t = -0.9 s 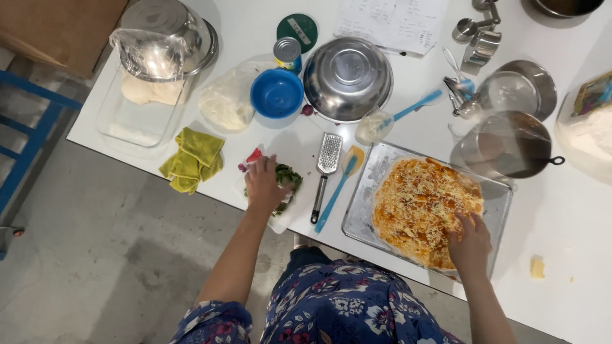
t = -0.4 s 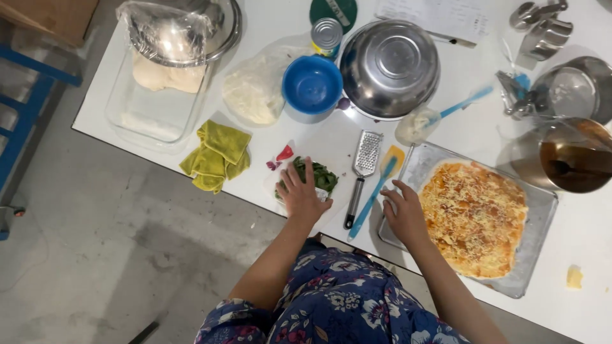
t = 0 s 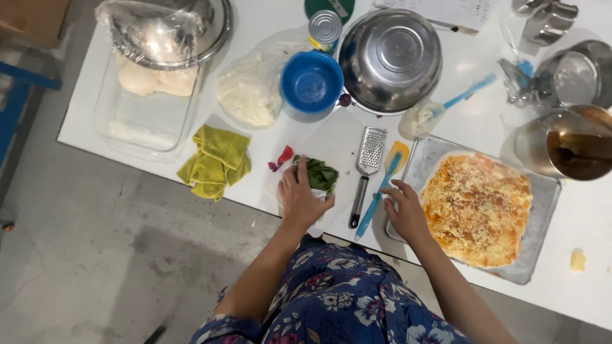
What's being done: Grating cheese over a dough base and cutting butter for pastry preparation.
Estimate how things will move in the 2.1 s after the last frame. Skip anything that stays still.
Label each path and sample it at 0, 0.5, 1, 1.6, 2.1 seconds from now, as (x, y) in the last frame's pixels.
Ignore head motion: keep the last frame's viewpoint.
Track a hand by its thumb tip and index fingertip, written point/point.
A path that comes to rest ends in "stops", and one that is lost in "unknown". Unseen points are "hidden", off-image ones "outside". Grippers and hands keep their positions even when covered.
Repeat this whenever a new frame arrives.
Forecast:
plastic bag of leafy greens: (314, 179) (248, 153) (251, 161) stops
small red vegetable piece: (285, 155) (285, 155) (305, 161) (327, 168) (337, 174)
metal hand grater with black handle: (367, 165) (367, 165) (367, 165) (383, 160) (597, 270)
left hand: (332, 198)/(300, 155) (268, 174)/(246, 127) (299, 172)/(302, 164) (324, 169)/(325, 163) (327, 172)/(330, 167)
right hand: (387, 203)/(383, 192) (388, 200)/(385, 191) (383, 209)/(391, 201) (366, 194)/(376, 180) (537, 288)/(558, 286)

